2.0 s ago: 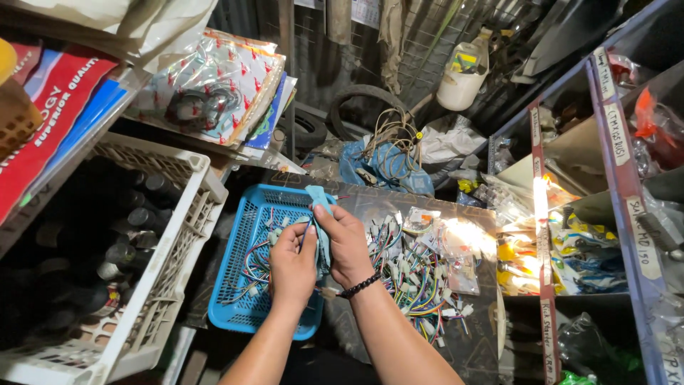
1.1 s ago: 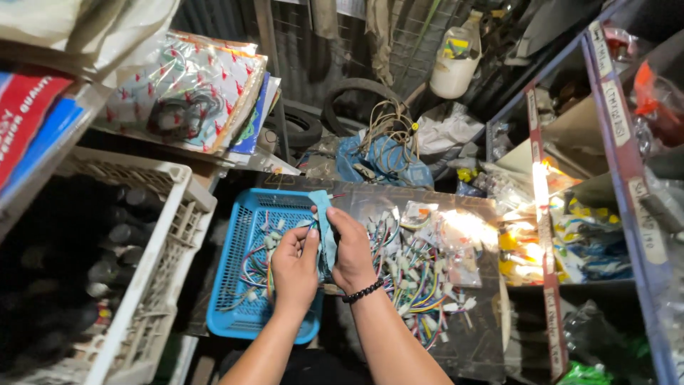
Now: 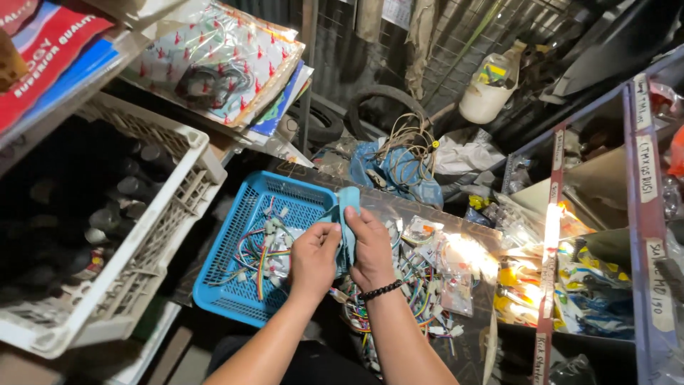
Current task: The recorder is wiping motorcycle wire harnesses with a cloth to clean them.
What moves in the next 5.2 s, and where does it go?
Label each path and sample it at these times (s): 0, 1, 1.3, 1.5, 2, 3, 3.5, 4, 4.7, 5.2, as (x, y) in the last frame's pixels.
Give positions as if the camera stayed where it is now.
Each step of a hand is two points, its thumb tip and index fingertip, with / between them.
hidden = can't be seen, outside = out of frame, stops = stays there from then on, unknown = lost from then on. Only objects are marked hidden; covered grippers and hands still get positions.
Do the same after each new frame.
light blue cloth: (346, 222) (319, 223) (322, 232) (321, 228) (311, 238) (359, 245) (436, 305) (446, 318) (441, 306) (430, 292)
wire harness with white connectors: (333, 251) (301, 265) (296, 268) (295, 272) (297, 243) (342, 265) (419, 304) (434, 310) (433, 291) (428, 274)
left hand: (338, 229)/(346, 233) (316, 231)/(324, 230) (303, 226)/(316, 228) (309, 223)/(315, 245) (298, 235)/(300, 233) (344, 258)/(347, 248) (421, 304)/(426, 297) (437, 316)/(442, 304) (438, 296)/(433, 284) (423, 280)/(420, 272)
right hand: (352, 208)/(347, 208) (343, 200)/(322, 209) (334, 206)/(321, 211) (328, 204)/(321, 210) (315, 218)/(312, 232) (350, 240)/(353, 261) (436, 292)/(423, 310) (445, 303)/(437, 308) (443, 291)/(441, 298) (432, 274)/(431, 283)

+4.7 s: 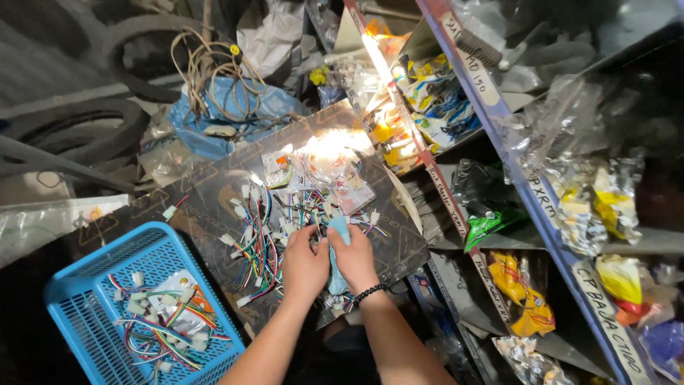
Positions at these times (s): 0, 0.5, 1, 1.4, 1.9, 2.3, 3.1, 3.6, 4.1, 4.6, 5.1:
light blue cloth: (339, 242) (327, 229) (325, 228) (329, 227) (327, 230) (328, 223) (344, 215) (319, 197) (343, 205) (336, 220) (332, 222)
wire harness with white connectors: (322, 237) (313, 216) (312, 208) (314, 206) hidden hidden hidden hidden hidden hidden hidden
multicolored wire harness with white connectors: hidden hidden hidden hidden hidden (296, 201) (297, 208) (313, 220) (317, 219) (312, 222) (306, 236)
left hand: (326, 242)/(317, 231) (313, 225)/(307, 218) (316, 215)/(307, 207) (296, 197)/(307, 202) (298, 200)/(298, 186) (306, 205)/(277, 189) (299, 200)/(304, 199) (318, 216)/(318, 216) (318, 222)/(319, 221) (315, 225)/(319, 229) (308, 238)/(311, 240)
right hand: (329, 230)/(335, 232) (315, 215)/(323, 218) (317, 206)/(321, 212) (328, 203)/(329, 209) (317, 213)/(328, 221) (322, 206)/(328, 213) (369, 189)/(350, 196) (311, 206)/(314, 186) (362, 185)/(346, 188) (353, 190)/(337, 201) (363, 198)/(332, 194)

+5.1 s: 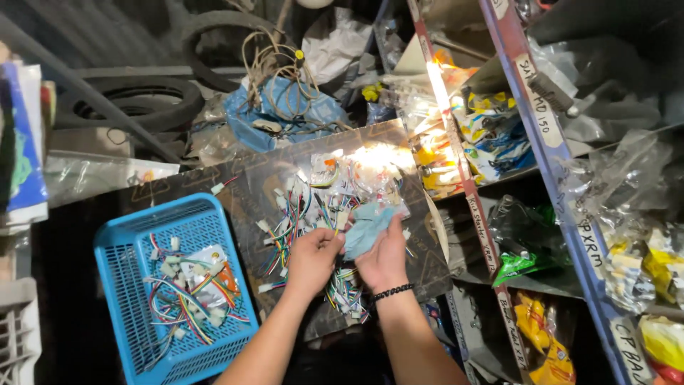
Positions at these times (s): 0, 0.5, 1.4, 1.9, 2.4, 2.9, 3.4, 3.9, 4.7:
light blue cloth: (367, 229) (306, 252) (198, 314) (157, 327) (166, 323) (155, 305) (162, 305) (166, 324) (183, 321)
multicolored wire harness with white connectors: (338, 237) (292, 273) (189, 317) (178, 325) (185, 336) (184, 333) (182, 336) (170, 338) (166, 334)
left hand: (340, 240)/(342, 242) (291, 276)/(297, 280) (192, 327)/(208, 321) (185, 332)/(201, 341) (181, 349)/(198, 359) (192, 337)/(207, 334) (179, 334)/(200, 341) (173, 337)/(191, 332) (166, 340)/(181, 340)
right hand: (401, 212)/(372, 203) (320, 227)/(303, 238) (178, 290)/(184, 304) (149, 317)/(174, 289) (177, 312)/(180, 318) (167, 303)/(168, 320) (170, 299)/(180, 316) (168, 307)/(167, 319) (203, 309)/(181, 314)

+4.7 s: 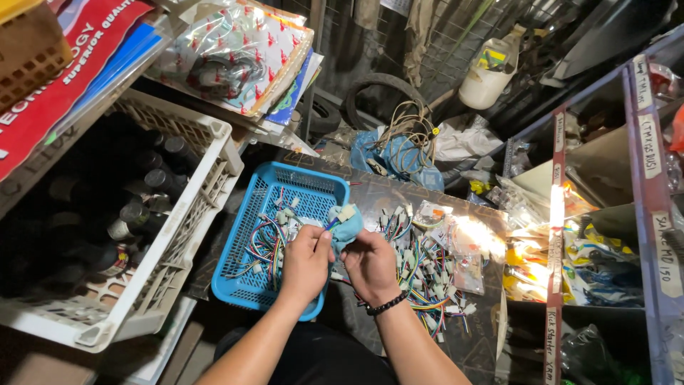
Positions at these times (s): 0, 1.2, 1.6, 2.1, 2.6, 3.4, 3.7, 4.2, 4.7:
light blue cloth: (345, 229) (349, 228) (348, 223) (343, 234) (348, 236) (356, 226) (367, 234) (359, 232) (353, 236)
multicolored wire harness with white connectors: (329, 231) (339, 240) (341, 243) (342, 240) (341, 240) (349, 243) (358, 245) (354, 248) (354, 250)
left hand: (327, 235)/(331, 243) (337, 243)/(342, 244) (336, 241)/(343, 257) (334, 243)/(340, 252) (335, 246)/(340, 252) (343, 250)/(344, 260) (351, 252)/(356, 265) stops
right hand: (361, 229)/(348, 223) (346, 232)/(345, 234) (345, 228)/(346, 240) (341, 228)/(343, 237) (352, 226)/(351, 234) (358, 233)/(356, 246) (374, 230)/(374, 243) (358, 232)/(359, 243) (354, 233)/(355, 242)

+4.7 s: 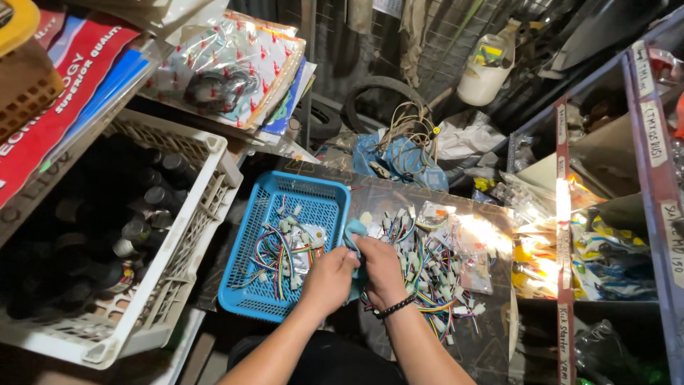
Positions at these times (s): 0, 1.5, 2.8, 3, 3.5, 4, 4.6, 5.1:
left hand: (352, 256)/(358, 268) (344, 256)/(352, 269) (345, 256)/(352, 268) (338, 252)/(345, 265) (340, 254)/(346, 260) (342, 262)/(341, 263) (345, 258)/(347, 258) (349, 263)/(351, 265)
right hand: (355, 237)/(356, 246) (355, 228)/(354, 238) (360, 230)/(359, 238) (343, 231)/(341, 242) (355, 231)/(351, 239) (346, 239)/(345, 246) (351, 233)/(351, 235) (367, 228)/(366, 235)

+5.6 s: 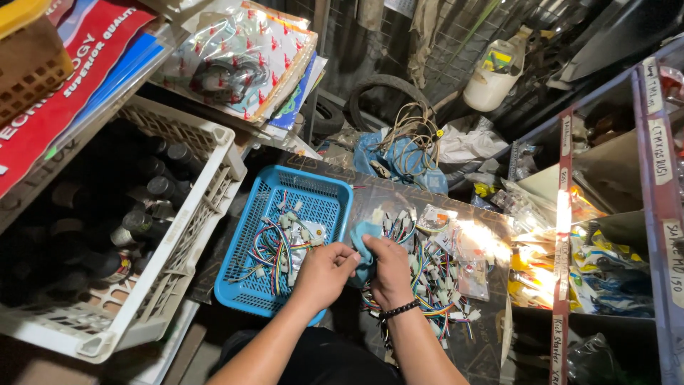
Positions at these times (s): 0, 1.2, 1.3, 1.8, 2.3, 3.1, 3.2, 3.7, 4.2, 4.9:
light blue cloth: (364, 243) (372, 238) (374, 239) (385, 242) (386, 244) (383, 249) (379, 248) (372, 245) (377, 240) (352, 252)
multicolored wire harness with white connectors: (359, 256) (359, 254) (362, 253) (370, 253) (371, 256) (368, 257) (367, 259) (363, 256) (369, 256) (366, 243)
left hand: (355, 261)/(357, 263) (353, 265)/(354, 263) (353, 266)/(354, 264) (357, 266)/(359, 267) (356, 268)/(360, 270) (353, 268)/(357, 274) (351, 267)/(355, 273) (354, 269)/(356, 276) (354, 271)/(356, 275) (345, 270)/(348, 275)
right hand: (371, 237)/(370, 244) (382, 227)/(381, 233) (389, 225)/(389, 231) (401, 224)/(400, 228) (402, 227)/(400, 231) (400, 231)/(398, 236) (395, 230)/(394, 234) (390, 227)/(387, 233) (396, 229)/(396, 237) (352, 261)/(354, 272)

